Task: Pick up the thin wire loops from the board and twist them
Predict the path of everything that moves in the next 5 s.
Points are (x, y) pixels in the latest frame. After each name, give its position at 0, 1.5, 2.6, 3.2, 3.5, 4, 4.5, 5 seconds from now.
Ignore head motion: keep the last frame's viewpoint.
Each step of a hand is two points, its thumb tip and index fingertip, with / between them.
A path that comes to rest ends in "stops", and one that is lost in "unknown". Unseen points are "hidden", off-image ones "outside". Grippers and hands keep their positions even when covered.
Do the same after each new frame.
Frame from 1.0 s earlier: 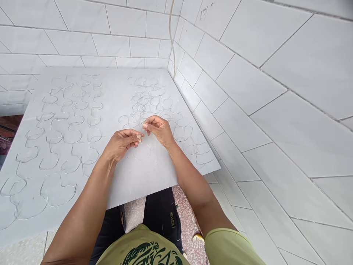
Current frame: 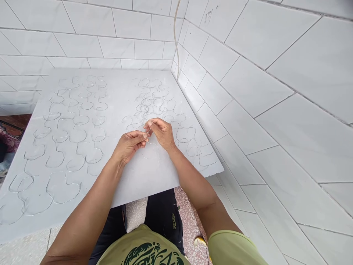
thin curved wire loop: (149, 142) (149, 150) (146, 147) (140, 150) (141, 149) (139, 154) (138, 156) (140, 146)
left hand: (149, 135)/(148, 137) (149, 139)/(150, 139) (143, 137)/(144, 136) (139, 139)/(140, 138) (139, 137)/(141, 137) (140, 141)/(144, 138) (141, 144)/(145, 139) (137, 134)/(140, 131)
right hand: (150, 122)/(147, 126) (151, 128)/(148, 134) (149, 131)/(149, 138) (145, 131)/(140, 124) (146, 129)/(141, 129) (148, 132)/(142, 133) (149, 133)/(145, 135) (144, 137)/(144, 145)

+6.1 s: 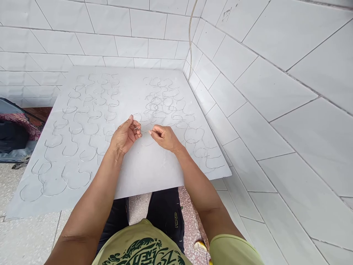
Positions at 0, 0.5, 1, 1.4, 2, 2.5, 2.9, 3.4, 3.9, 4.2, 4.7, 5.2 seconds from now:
thin curved wire loop: (146, 137) (143, 136) (149, 128) (151, 114) (127, 79) (123, 82) stops
thin curved wire loop: (137, 117) (137, 117) (137, 117) (137, 117) (137, 117) (137, 117) (137, 117) (137, 117) (137, 117) (137, 117) (137, 117) (145, 119)
left hand: (134, 116)/(137, 125) (132, 117)/(136, 128) (130, 118)/(140, 128) (156, 137)/(150, 149) (160, 144)/(156, 153) (159, 152)/(157, 155) (160, 146)/(158, 153) (162, 143)/(158, 152) (161, 143)/(157, 152) (162, 143)/(158, 152) (161, 142)/(157, 151) (160, 141)/(155, 150)
right hand: (150, 132)/(161, 136) (149, 134)/(159, 137) (154, 125)/(163, 132) (159, 115)/(166, 125) (131, 84)/(134, 88) (126, 81)/(128, 82) (132, 78)/(133, 82) (149, 115)/(150, 118) (148, 121)/(147, 123) (152, 122)/(152, 126) (147, 127)/(149, 128) (155, 124)/(154, 126)

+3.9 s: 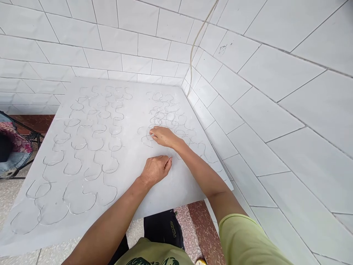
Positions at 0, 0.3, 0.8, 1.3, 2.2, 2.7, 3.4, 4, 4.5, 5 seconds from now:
thin curved wire loop: (142, 131) (142, 131) (142, 131) (153, 134) (144, 133) (155, 137) (154, 138) (153, 139) stops
left hand: (170, 159)/(165, 168) (171, 159)/(166, 167) (170, 158)/(165, 167) (170, 157)/(164, 166) (152, 138)/(152, 142) (158, 144)/(155, 150) (155, 139)/(155, 143) (162, 150)/(161, 154) (160, 146)/(159, 151) (160, 150)/(158, 155)
right hand: (155, 136)/(153, 138) (159, 136)/(158, 140) (155, 142)/(156, 143) (164, 139)/(163, 142) (158, 146)/(153, 148) (169, 131)/(164, 138) (164, 136)/(160, 138) (165, 140)/(158, 139) (166, 138)/(159, 138) (164, 141)/(157, 142)

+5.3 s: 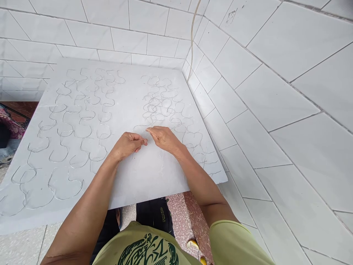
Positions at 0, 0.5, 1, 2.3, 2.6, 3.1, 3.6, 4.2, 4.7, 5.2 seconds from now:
thin curved wire loop: (140, 128) (143, 126) (145, 128) (141, 127) (141, 129) (143, 128) (143, 128) (144, 132) (144, 136) (143, 138)
left hand: (148, 141)/(146, 146) (140, 126)/(145, 131) (145, 131)/(147, 130) (139, 132)/(142, 134) (140, 132)/(142, 133) (144, 131)/(143, 132) (145, 131)/(143, 134) (146, 133)/(144, 135) (145, 131)/(143, 136) (146, 136)/(142, 140)
right hand: (153, 133)/(146, 135) (154, 127)/(149, 129) (147, 134)/(144, 137) (148, 130)/(143, 132) (147, 131)/(143, 138) (150, 130)/(143, 131) (151, 131)/(144, 132) (149, 134)/(153, 141) (147, 132)/(145, 135) (151, 127)/(147, 128)

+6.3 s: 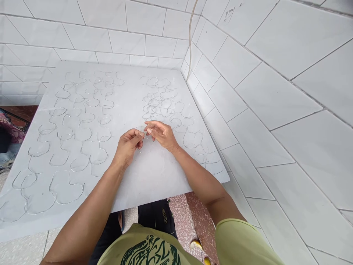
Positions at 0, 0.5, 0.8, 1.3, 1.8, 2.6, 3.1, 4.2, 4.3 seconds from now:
left hand: (145, 135)/(142, 139) (146, 136)/(142, 140) (148, 136)/(144, 141) (146, 131)/(148, 137) (150, 134)/(151, 138) (150, 134)/(155, 138) (150, 137)/(150, 138) (144, 131)/(144, 134) (143, 131)/(144, 135)
right hand: (148, 130)/(144, 124) (152, 127)/(147, 127) (152, 126)/(149, 128) (153, 127)/(148, 128) (156, 125)/(151, 126) (157, 127)/(152, 128) (158, 125)/(152, 127) (147, 134)/(148, 136) (147, 133)/(148, 136)

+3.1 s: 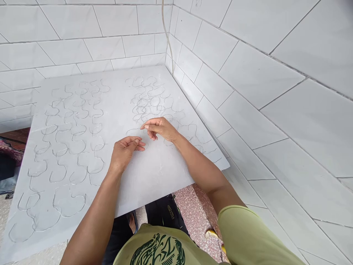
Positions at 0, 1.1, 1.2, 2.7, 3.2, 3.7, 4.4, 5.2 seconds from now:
thin curved wire loop: (136, 132) (136, 136) (136, 135) (133, 133) (130, 128) (101, 103) (102, 101) (101, 100)
left hand: (140, 139)/(142, 141) (133, 135)/(135, 137) (133, 135)/(135, 138) (133, 137)/(135, 140) (132, 138)/(134, 149) (148, 148)/(146, 157) (149, 149)/(147, 159) (134, 140)/(135, 152)
right hand: (146, 126)/(141, 129) (137, 137)/(140, 139) (137, 136)/(140, 139) (141, 130)/(142, 135) (142, 121)/(142, 125) (111, 101)/(111, 102) (110, 99)/(108, 99) (140, 120)/(142, 125)

